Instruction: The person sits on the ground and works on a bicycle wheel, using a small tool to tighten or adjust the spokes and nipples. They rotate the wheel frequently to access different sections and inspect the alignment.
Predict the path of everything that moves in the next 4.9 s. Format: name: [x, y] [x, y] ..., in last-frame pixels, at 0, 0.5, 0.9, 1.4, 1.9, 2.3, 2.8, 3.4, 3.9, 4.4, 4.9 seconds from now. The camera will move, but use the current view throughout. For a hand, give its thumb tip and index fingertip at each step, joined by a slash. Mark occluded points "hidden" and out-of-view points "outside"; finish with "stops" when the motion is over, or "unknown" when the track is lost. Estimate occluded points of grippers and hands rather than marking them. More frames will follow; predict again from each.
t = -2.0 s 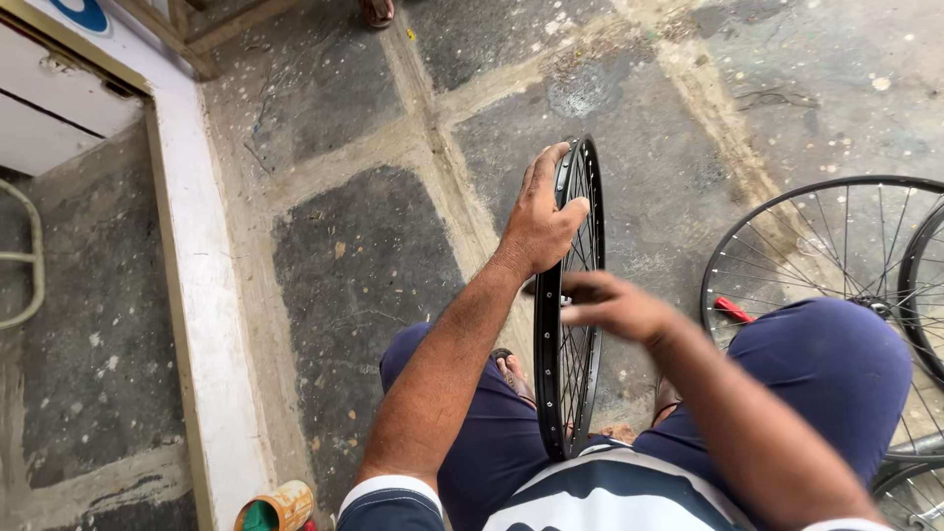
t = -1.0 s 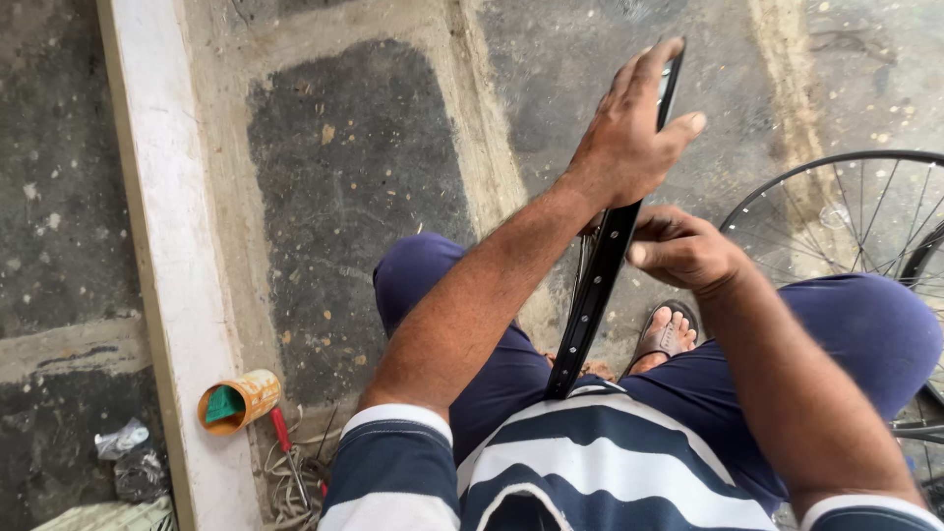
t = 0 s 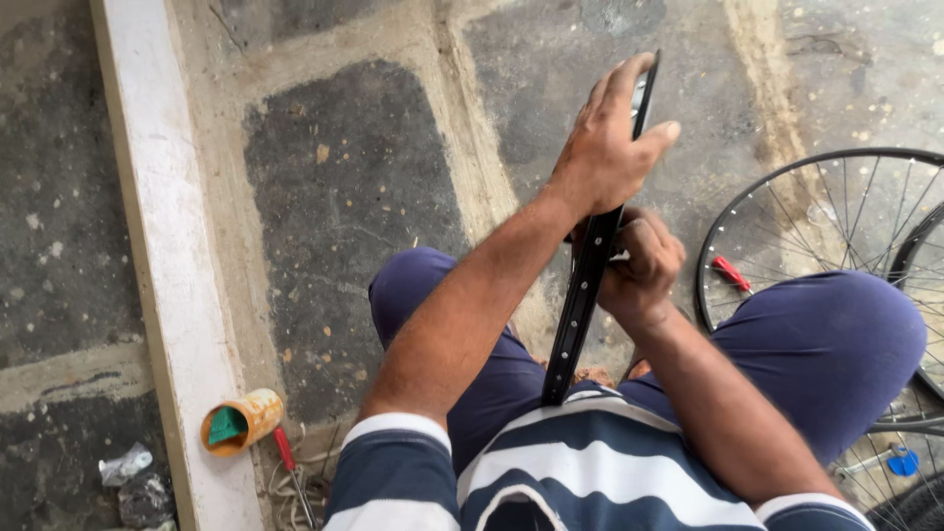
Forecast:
small silver spoke wrench: [619, 257] [612, 250] [618, 248] [624, 245] [641, 196] [613, 220] [622, 221] [633, 227] [642, 231] stops
left hand: [670, 127]/[640, 54] [663, 130]/[639, 58] [670, 123]/[646, 52] [681, 124]/[641, 56] [586, 303]/[575, 236] [593, 283]/[565, 189] [624, 284]/[564, 197] [648, 297]/[568, 203] [645, 302]/[567, 209] [635, 292]/[563, 207] [637, 299]/[580, 216]
right hand: [585, 230]/[610, 241] [605, 266]/[590, 228] [578, 240]/[582, 235] [595, 249]/[603, 227] [648, 215]/[655, 197] [617, 228]/[615, 211] [607, 225]/[598, 200] [600, 207]/[607, 191] [589, 205]/[615, 210] [618, 238]/[608, 200] [583, 213]/[590, 183]

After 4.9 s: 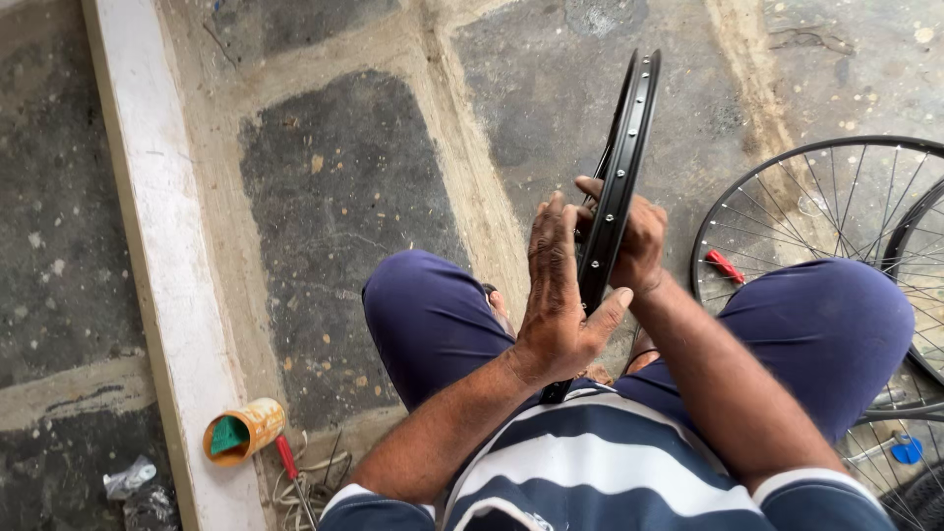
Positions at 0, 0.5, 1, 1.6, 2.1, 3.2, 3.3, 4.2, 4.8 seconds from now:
small silver spoke wrench: [623, 234] [621, 237] [645, 164] [623, 226] [621, 237] [638, 235] [637, 242] [635, 237] [659, 242]
left hand: [623, 295]/[564, 214] [621, 295]/[556, 211] [602, 297]/[591, 228] [585, 259]/[569, 206] [603, 235]/[622, 230] [584, 233]/[613, 224] [585, 233]/[616, 225] [585, 237]/[624, 221] [595, 213]/[626, 243]
right hand: [569, 212]/[575, 183] [589, 237]/[603, 205] [663, 181]/[661, 169] [597, 212]/[610, 204] [608, 257]/[591, 206] [603, 232]/[623, 210] [590, 224]/[626, 223] [618, 252]/[622, 216] [619, 260]/[609, 207]

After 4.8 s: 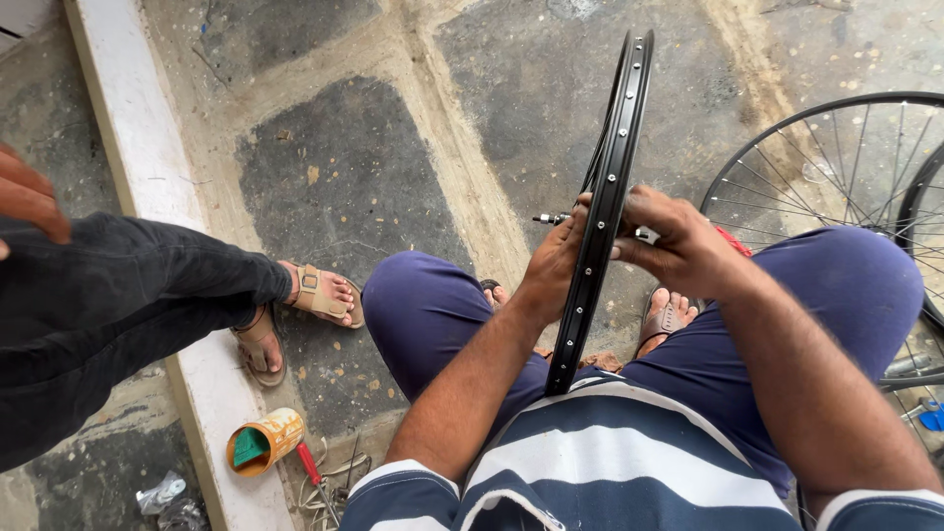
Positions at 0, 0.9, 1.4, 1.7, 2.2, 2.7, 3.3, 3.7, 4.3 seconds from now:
black spoked bicycle wheel: [600, 220] [575, 231] [570, 232] [573, 235] [576, 235] [571, 251] [570, 230] [572, 228] [578, 226]
small silver spoke wrench: [645, 233] [584, 200] [578, 233] [586, 232] [587, 225] [588, 224] [589, 224] [595, 228] [602, 228]
left hand: [580, 207]/[616, 232] [598, 253]/[533, 164] [604, 107]/[585, 39] [608, 108]/[597, 48] [616, 98]/[607, 37] [605, 122]/[599, 66] [621, 100]/[601, 41] [628, 92]/[606, 32] [630, 91]/[603, 33]
right hand: [606, 254]/[590, 202] [585, 199]/[561, 187] [569, 248]/[575, 222] [596, 238]/[560, 227] [569, 247]/[546, 237] [581, 254]/[557, 237] [583, 226]/[562, 200] [556, 214]/[588, 216] [577, 212]/[605, 206]

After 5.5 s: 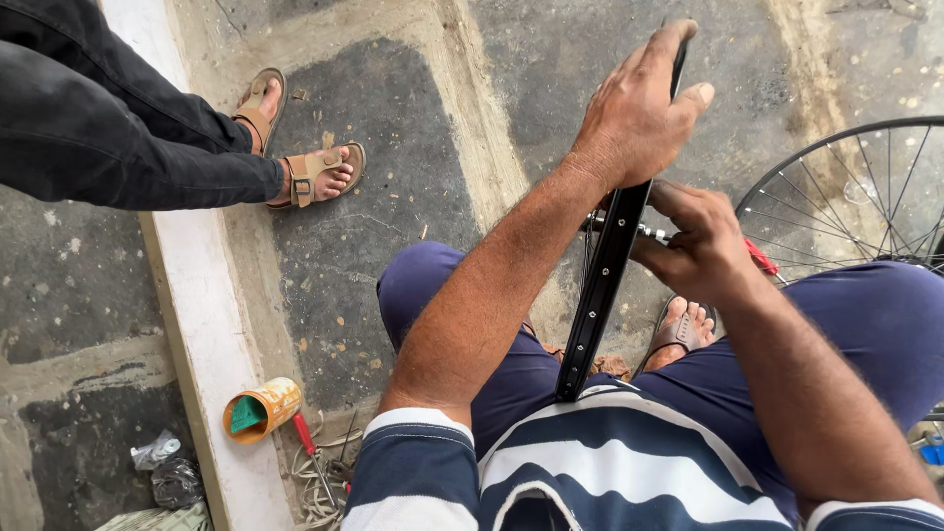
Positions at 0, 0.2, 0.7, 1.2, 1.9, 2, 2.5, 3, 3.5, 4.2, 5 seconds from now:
small silver spoke wrench: [645, 232] [647, 236] [646, 236] [635, 227] [639, 173] [639, 178] [643, 203] [646, 230] [644, 236] [626, 229] [637, 224]
left hand: [701, 93]/[681, 27] [705, 91]/[680, 22] [703, 90]/[677, 27] [649, 279]/[603, 174] [648, 247]/[596, 152] [657, 165]/[614, 78] [675, 108]/[692, 48] [677, 101]/[704, 50] [676, 100]/[697, 50] [660, 96]/[687, 47] [664, 105]/[687, 55]
right hand: [625, 242]/[622, 203] [601, 221]/[643, 218] [624, 252]/[616, 213] [640, 226]/[633, 208] [639, 168]/[617, 168] [640, 215]/[617, 182] [623, 234]/[640, 212] [597, 232]/[623, 210] [655, 237]/[619, 217] [596, 243]/[575, 212] [634, 228]/[609, 202]

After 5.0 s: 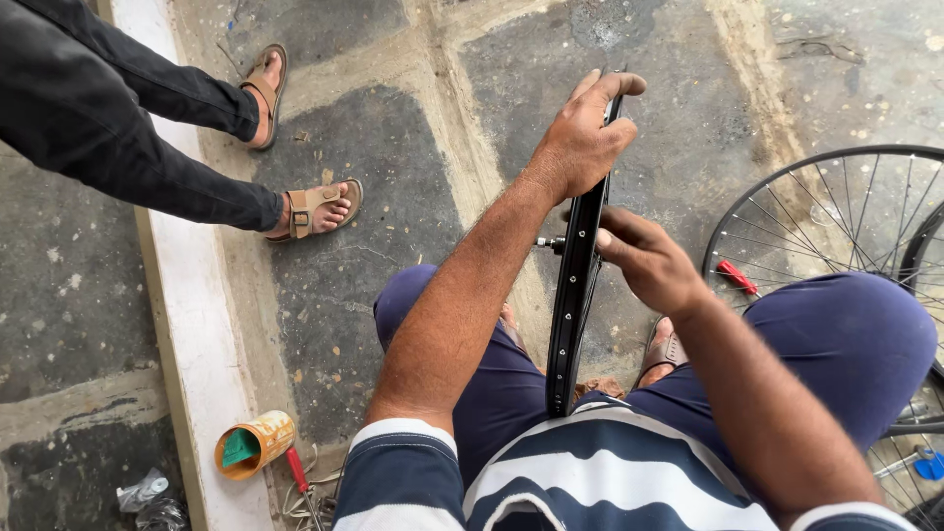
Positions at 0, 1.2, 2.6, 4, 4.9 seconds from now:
black spoked bicycle wheel: [584, 246] [585, 244] [591, 246] [596, 238] [621, 248]
small silver spoke wrench: [602, 236] [612, 245] [617, 248] [618, 213] [626, 215]
left hand: [618, 130]/[636, 88] [619, 129]/[636, 86] [635, 129]/[651, 87] [620, 323]/[566, 226] [639, 261]/[585, 175]
right hand: [598, 239]/[576, 218] [599, 239]/[602, 221] [562, 234]/[612, 237] [631, 222]/[622, 214] [628, 220]/[611, 198]

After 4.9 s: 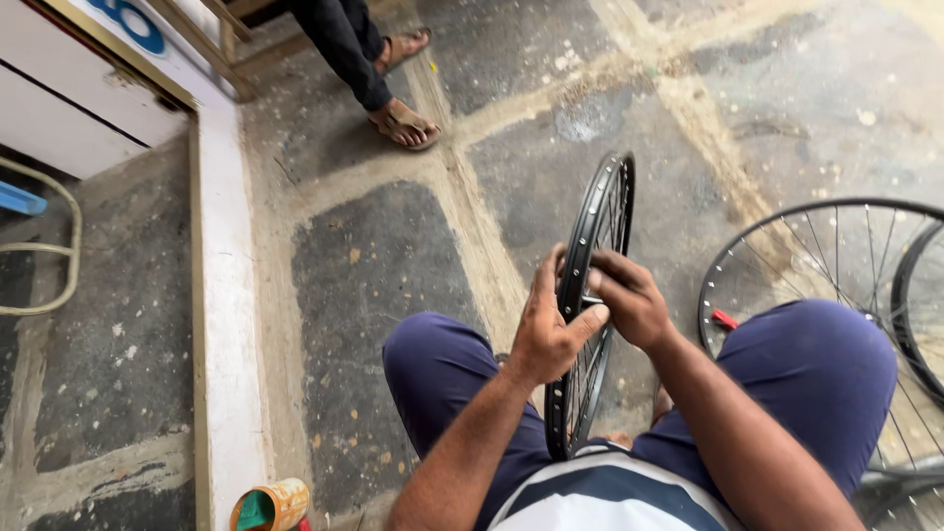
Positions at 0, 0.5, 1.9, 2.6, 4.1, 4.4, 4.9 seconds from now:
black spoked bicycle wheel: [590, 302] [610, 309] [610, 310] [619, 308] [577, 306] [569, 315] [578, 313]
small silver spoke wrench: [593, 276] [629, 297] hidden hidden [597, 304] [568, 303] [571, 326]
left hand: [601, 309]/[555, 244] [603, 273]/[627, 285] [611, 288]/[634, 295] [604, 289]/[634, 297] [584, 371]/[559, 289] [587, 221]/[565, 182] [586, 223]/[589, 173]
right hand: [594, 280]/[580, 263] [618, 302]/[624, 276] [613, 308]/[613, 263] [621, 322]/[603, 274] [597, 328]/[598, 306] [579, 306]/[565, 299] [562, 337]/[571, 310]

